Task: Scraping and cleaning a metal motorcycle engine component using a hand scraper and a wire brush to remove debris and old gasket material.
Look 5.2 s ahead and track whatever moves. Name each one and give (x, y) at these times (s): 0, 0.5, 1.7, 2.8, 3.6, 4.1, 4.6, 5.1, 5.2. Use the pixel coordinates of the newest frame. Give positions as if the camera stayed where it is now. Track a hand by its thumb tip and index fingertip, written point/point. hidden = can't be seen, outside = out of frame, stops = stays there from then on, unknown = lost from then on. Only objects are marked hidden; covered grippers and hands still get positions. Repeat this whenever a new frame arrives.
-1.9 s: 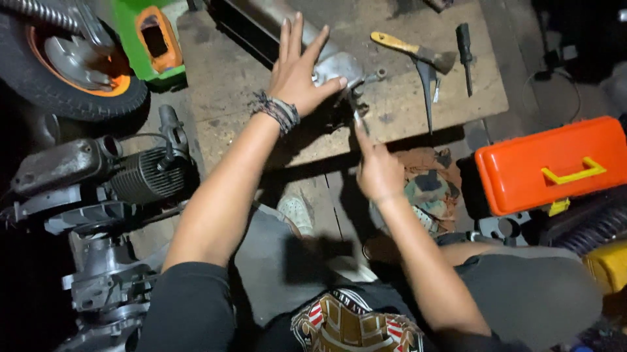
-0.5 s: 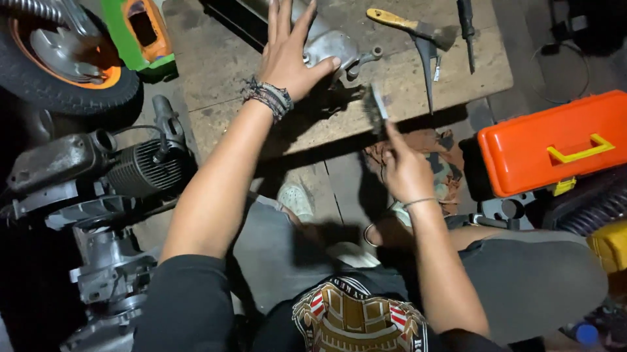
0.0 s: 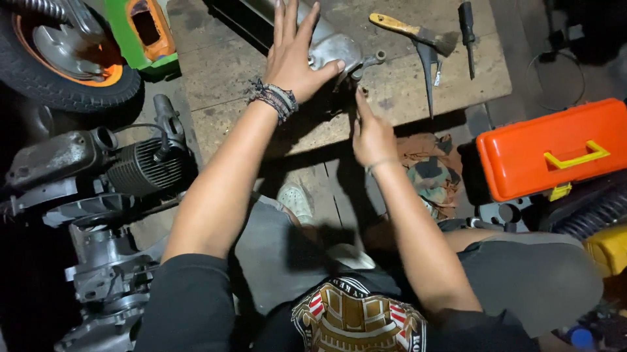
red-handled wire brush: (359, 92) (391, 79) (372, 92) (413, 85) (370, 96) (355, 85) (369, 61) (355, 92) (365, 68)
left hand: (342, 64)/(316, 2) (342, 63)/(315, 6) (343, 66)/(319, 9) (342, 62)/(314, 6) (342, 62)/(314, 4) (344, 63)/(315, 7) (343, 65)/(316, 8) (344, 69)/(317, 14) (343, 70)/(316, 16)
right hand: (358, 122)/(358, 89) (386, 120)/(395, 85) (373, 120)/(376, 85) (408, 108)/(414, 86) (369, 113)/(374, 90) (351, 101)/(354, 82) (363, 95)/(372, 73) (351, 116)/(352, 93) (361, 106)/(366, 83)

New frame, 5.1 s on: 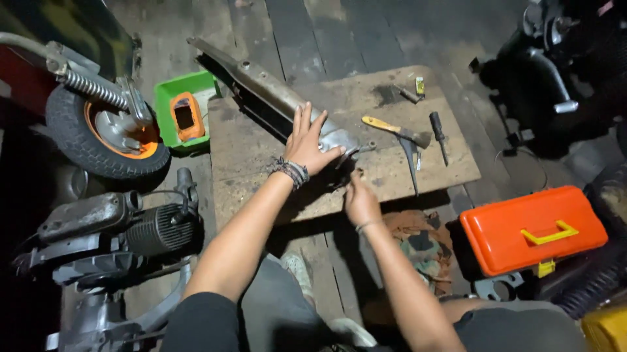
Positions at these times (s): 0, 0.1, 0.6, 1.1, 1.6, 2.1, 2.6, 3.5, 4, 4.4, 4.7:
red-handled wire brush: (354, 169) (361, 152) (343, 176) (365, 178) (378, 172) (390, 157) (394, 165) stops
yellow-handled paintbrush: (398, 130) (398, 130) (398, 130) (398, 130) (398, 130) (398, 130) (389, 130) (380, 174) (374, 184) (347, 202) (386, 178)
right hand: (350, 188)/(351, 171) (358, 181)/(362, 163) (339, 201)/(347, 171) (369, 208)/(370, 181) (377, 212)/(379, 187) (398, 181)/(399, 166) (397, 136)/(398, 127) (368, 171)/(367, 167) (366, 177)/(367, 177) (342, 196)/(342, 185) (377, 170)/(380, 167)

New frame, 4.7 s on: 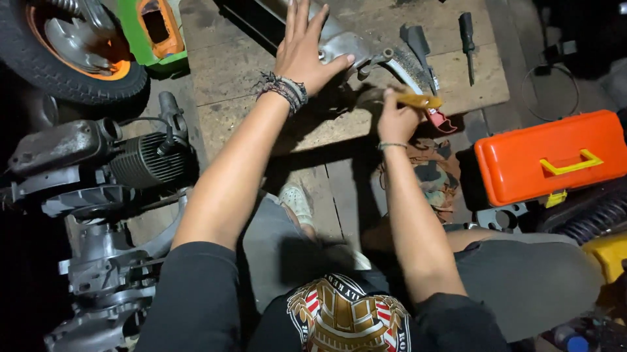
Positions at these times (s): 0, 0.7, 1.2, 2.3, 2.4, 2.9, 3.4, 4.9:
long metal motorcycle component: (276, 12) (276, 12) (269, 7) outside outside (274, 14) (262, 42) (243, 45)
yellow-handled paintbrush: (402, 99) (377, 106) (373, 110) (370, 111) (387, 110) (414, 122) (411, 127) (391, 98)
left hand: (352, 58)/(326, 6) (354, 58)/(327, 2) (326, 37)/outside (317, 42)/(321, 10) (318, 40)/(320, 8) (328, 40)/(323, 7) (275, 72)/(243, 37) (272, 72)/(229, 44)
right hand: (390, 91)/(394, 87) (359, 95)/(363, 92) (363, 102)/(362, 99) (360, 108)/(363, 125) (383, 105)/(379, 103) (409, 115)/(409, 111) (403, 120)/(402, 115) (393, 105)/(400, 101)

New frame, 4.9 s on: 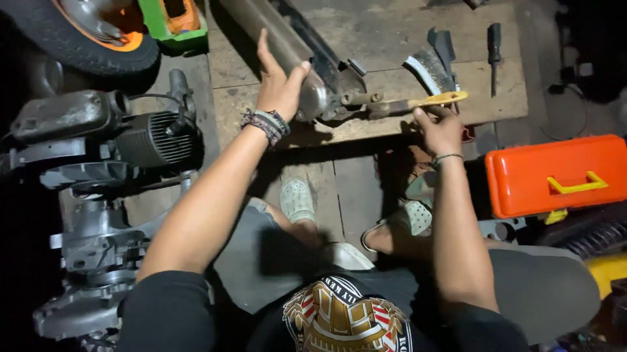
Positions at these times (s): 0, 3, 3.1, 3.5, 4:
long metal motorcycle component: (279, 31) (292, 22) (294, 25) (291, 40) (284, 38)
small metal cylinder: hidden hidden hidden (423, 65) (489, 68)
left hand: (304, 64)/(262, 29) (309, 53)/(268, 16) (308, 54)/(267, 18) (294, 61)/(259, 28) (280, 72)/(249, 40)

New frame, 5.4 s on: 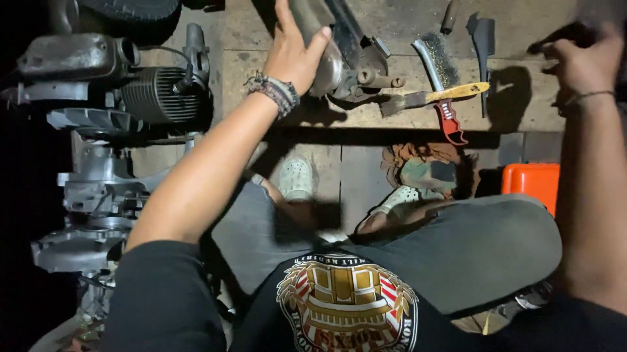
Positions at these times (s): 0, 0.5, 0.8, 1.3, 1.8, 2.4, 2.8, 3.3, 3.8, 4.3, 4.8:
long metal motorcycle component: (315, 18) (320, 18) (310, 9) (321, 16) outside outside outside outside outside outside outside
black screwdriver: (566, 37) (469, 51) (410, 44) (384, 101) (384, 97) (400, 96) (414, 96) (413, 100) (406, 91) (418, 87) (415, 93)
left hand: (326, 29)/outside (327, 29)/outside (320, 35)/outside (332, 26)/outside (352, 14)/outside (346, 15)/outside (344, 14)/outside (342, 18)/outside (347, 16)/outside (343, 16)/outside (342, 18)/outside
right hand: (545, 46)/(557, 39) (457, 34)/(474, 49) (418, 54)/(427, 43) (408, 111)/(409, 87) (399, 110)/(404, 91) (402, 109)/(402, 92) (412, 108)/(407, 88) (406, 106)/(403, 86) (405, 94)/(406, 72) (405, 88)/(404, 72) (402, 92)/(403, 73)

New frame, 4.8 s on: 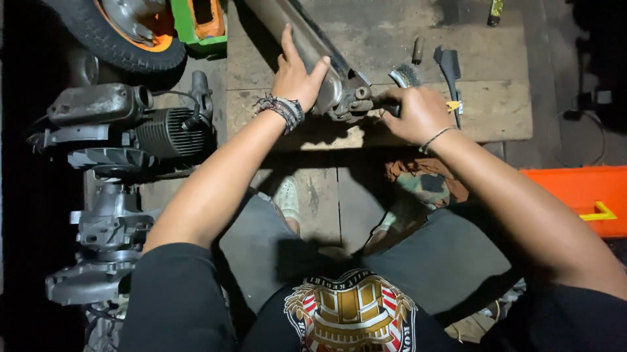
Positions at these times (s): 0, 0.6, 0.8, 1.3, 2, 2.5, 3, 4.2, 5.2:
long metal motorcycle component: (292, 25) (273, 11) (276, 12) (279, 15) (283, 19) (285, 21) (286, 19) (283, 20) (279, 12)
black screwdriver: (384, 106) (384, 110) (381, 111) (381, 116) (407, 97) (383, 111) (390, 105) (393, 97) (378, 110)
right hand: (381, 113)/(380, 97) (385, 122)/(384, 108) (381, 122)/(378, 109) (383, 120)/(379, 102) (399, 101)/(402, 94) (378, 116)/(380, 102) (385, 108)/(386, 93) (389, 98)/(387, 94) (380, 118)/(377, 101)

